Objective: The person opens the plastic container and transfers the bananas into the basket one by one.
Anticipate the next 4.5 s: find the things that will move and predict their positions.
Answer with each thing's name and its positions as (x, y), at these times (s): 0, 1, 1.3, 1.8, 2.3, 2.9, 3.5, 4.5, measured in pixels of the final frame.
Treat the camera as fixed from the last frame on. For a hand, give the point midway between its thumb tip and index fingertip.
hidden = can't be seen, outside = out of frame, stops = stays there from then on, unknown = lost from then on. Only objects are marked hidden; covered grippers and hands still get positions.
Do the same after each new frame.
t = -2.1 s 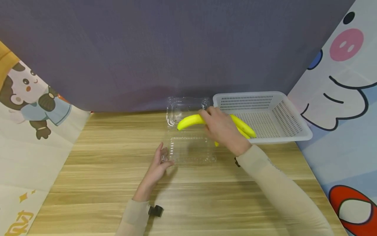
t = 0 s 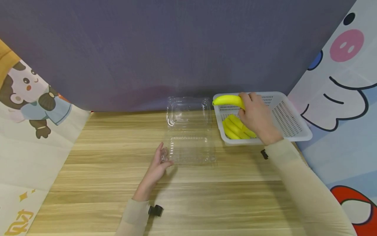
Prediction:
yellow banana: (233, 100) (248, 103) (250, 106) (250, 108) (249, 111) stops
right hand: (245, 101) (259, 105) (261, 108) (262, 110) (259, 113) (259, 115) (260, 116) (256, 117)

